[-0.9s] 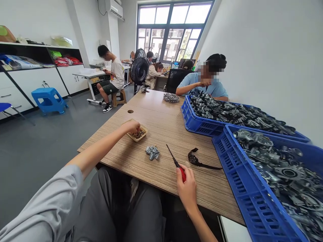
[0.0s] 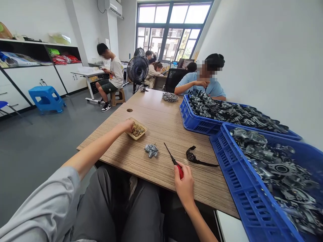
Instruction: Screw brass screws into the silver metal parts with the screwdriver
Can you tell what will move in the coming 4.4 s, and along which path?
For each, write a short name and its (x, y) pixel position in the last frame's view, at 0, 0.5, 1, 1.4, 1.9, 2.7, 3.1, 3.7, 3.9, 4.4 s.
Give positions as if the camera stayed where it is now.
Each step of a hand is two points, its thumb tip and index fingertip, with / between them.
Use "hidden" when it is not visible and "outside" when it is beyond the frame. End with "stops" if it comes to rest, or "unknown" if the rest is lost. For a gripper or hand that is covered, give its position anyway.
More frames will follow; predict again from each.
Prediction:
left hand: (129, 132)/(130, 131) (128, 131)/(129, 131) (129, 130)/(130, 130) (128, 132)/(130, 131) (132, 125)/(133, 126) (150, 153)/(151, 154) (150, 152)/(150, 154) (151, 154)/(151, 155) (151, 154)/(150, 156) (152, 154)/(151, 154)

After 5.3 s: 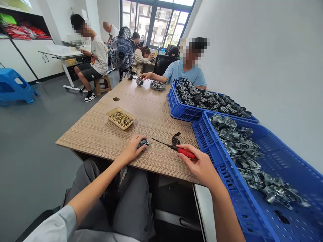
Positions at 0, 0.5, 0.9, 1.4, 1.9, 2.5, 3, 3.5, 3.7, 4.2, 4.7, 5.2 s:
red-handled screwdriver: (178, 149) (169, 155) (168, 155) (166, 156) (164, 157) stops
right hand: (179, 153)/(176, 148) (171, 157)/(167, 154) (169, 157)/(166, 155) (169, 158)/(170, 150) (168, 161)/(167, 159) (164, 160)/(165, 160) (164, 159)/(166, 161) (163, 158)/(169, 159) (165, 164)/(164, 156) stops

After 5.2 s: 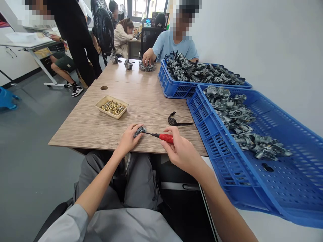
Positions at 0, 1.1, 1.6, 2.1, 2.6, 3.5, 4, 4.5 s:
right hand: (163, 142)/(163, 135) (163, 138)/(169, 138) (163, 137)/(167, 136) (165, 138)/(166, 136) (165, 140)/(163, 138) (162, 137)/(167, 139) (162, 137)/(167, 138) (164, 135)/(169, 137)

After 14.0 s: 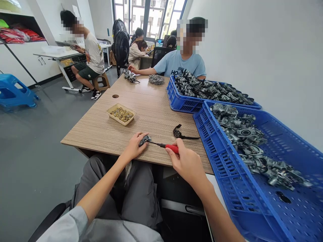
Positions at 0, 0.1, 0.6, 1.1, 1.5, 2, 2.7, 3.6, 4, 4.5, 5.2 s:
right hand: (169, 148)/(173, 149) (167, 148)/(173, 151) (169, 147)/(173, 148) (170, 151)/(170, 149) (169, 149)/(172, 149) (167, 150)/(169, 148) (170, 149)/(170, 147) (169, 146)/(170, 143) (169, 146)/(168, 142) stops

